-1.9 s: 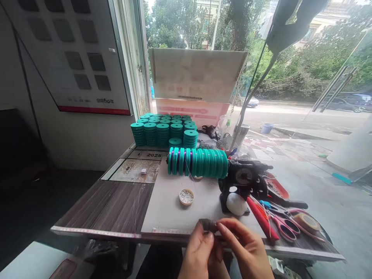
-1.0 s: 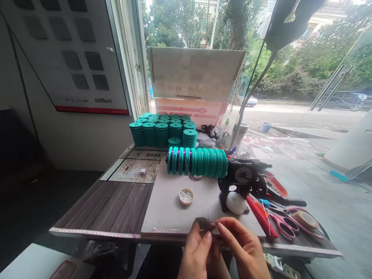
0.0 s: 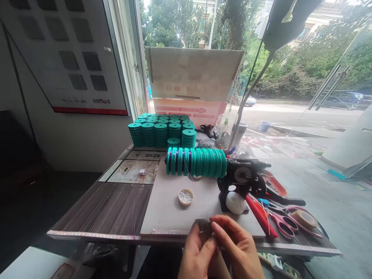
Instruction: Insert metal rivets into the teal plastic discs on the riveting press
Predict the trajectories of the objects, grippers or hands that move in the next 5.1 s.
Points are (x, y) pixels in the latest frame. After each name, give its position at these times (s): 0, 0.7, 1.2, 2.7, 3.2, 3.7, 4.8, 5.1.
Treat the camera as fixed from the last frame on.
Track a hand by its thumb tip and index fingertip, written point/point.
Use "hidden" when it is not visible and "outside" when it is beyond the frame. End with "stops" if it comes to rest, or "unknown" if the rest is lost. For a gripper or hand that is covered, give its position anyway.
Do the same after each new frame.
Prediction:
row of teal discs on a spindle: (196, 162) (196, 162) (196, 162) (196, 162) (193, 166) (191, 163) (188, 166) (194, 166)

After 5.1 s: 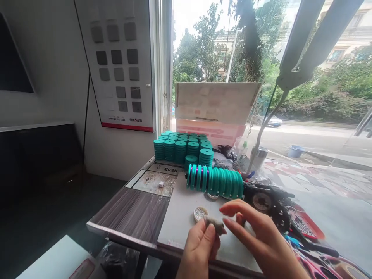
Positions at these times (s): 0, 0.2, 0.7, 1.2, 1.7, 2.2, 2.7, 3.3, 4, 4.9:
left hand: (216, 224)/(220, 224) (229, 235)/(228, 225) (231, 235)/(233, 227) (237, 242)/(226, 247) (221, 195)/(220, 201) (219, 190)/(219, 191) (215, 191)/(219, 195) (231, 239)/(234, 243) (230, 245)/(227, 245) (226, 188)/(226, 191)
right hand: (226, 218)/(221, 215) (225, 227)/(221, 225) (225, 219)/(227, 231) (241, 242)/(244, 249) (225, 180)/(227, 186) (220, 183)/(223, 183) (218, 184)/(224, 180) (226, 232)/(224, 231) (227, 239)/(234, 251) (227, 177)/(226, 182)

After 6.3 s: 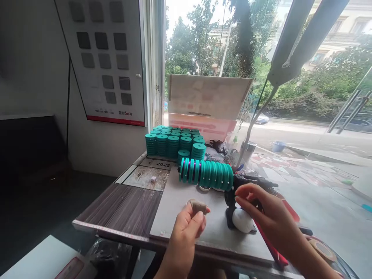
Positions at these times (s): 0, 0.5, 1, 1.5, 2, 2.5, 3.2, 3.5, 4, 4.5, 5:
left hand: (203, 210)/(209, 210) (210, 181)/(212, 178) (210, 173)/(212, 176) (210, 171)/(211, 177) (211, 171)/(211, 172) (210, 172)/(211, 174) (211, 172)/(211, 173) (212, 172)/(212, 175) (211, 171)/(212, 175) (209, 172)/(211, 171) (227, 247)/(229, 237)
right hand: (237, 198)/(237, 198) (223, 188)/(222, 191) (221, 174)/(221, 182) (224, 174)/(218, 179) (221, 183)/(222, 183) (221, 179)/(221, 182) (220, 185)/(221, 172) (218, 185)/(218, 167) (219, 184)/(216, 171) (218, 187)/(220, 171) (228, 225)/(224, 218)

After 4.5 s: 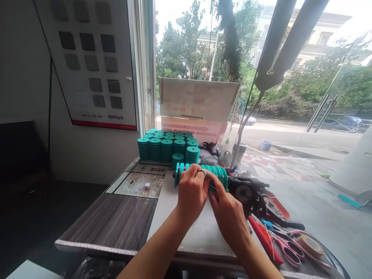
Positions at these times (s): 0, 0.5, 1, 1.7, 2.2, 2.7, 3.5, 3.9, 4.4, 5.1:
left hand: (205, 179)/(207, 177) (228, 258)/(229, 248) (241, 248)/(242, 259) (220, 239)/(219, 236) (221, 230)/(214, 235) (220, 184)/(221, 188) (220, 188)/(220, 191) (219, 187)/(221, 190) (235, 230)/(239, 250) (227, 238)/(220, 242)
right hand: (215, 194)/(215, 177) (228, 234)/(223, 227) (214, 229)/(213, 239) (217, 228)/(223, 242) (231, 236)/(227, 240) (222, 169)/(220, 174) (219, 181)/(221, 178) (219, 180)/(220, 177) (231, 228)/(226, 228) (227, 229)/(236, 246)

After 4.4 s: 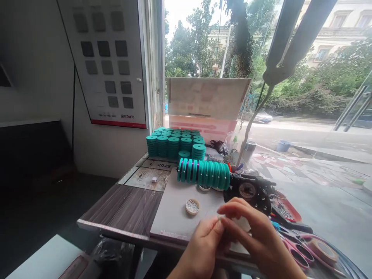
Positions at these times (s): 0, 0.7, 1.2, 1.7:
left hand: (228, 217)/(232, 236) (222, 225)/(215, 229) (224, 218)/(217, 224) (227, 178)/(226, 181)
right hand: (225, 215)/(221, 215) (223, 218)/(230, 233) (227, 216)/(231, 225) (231, 173)/(220, 168)

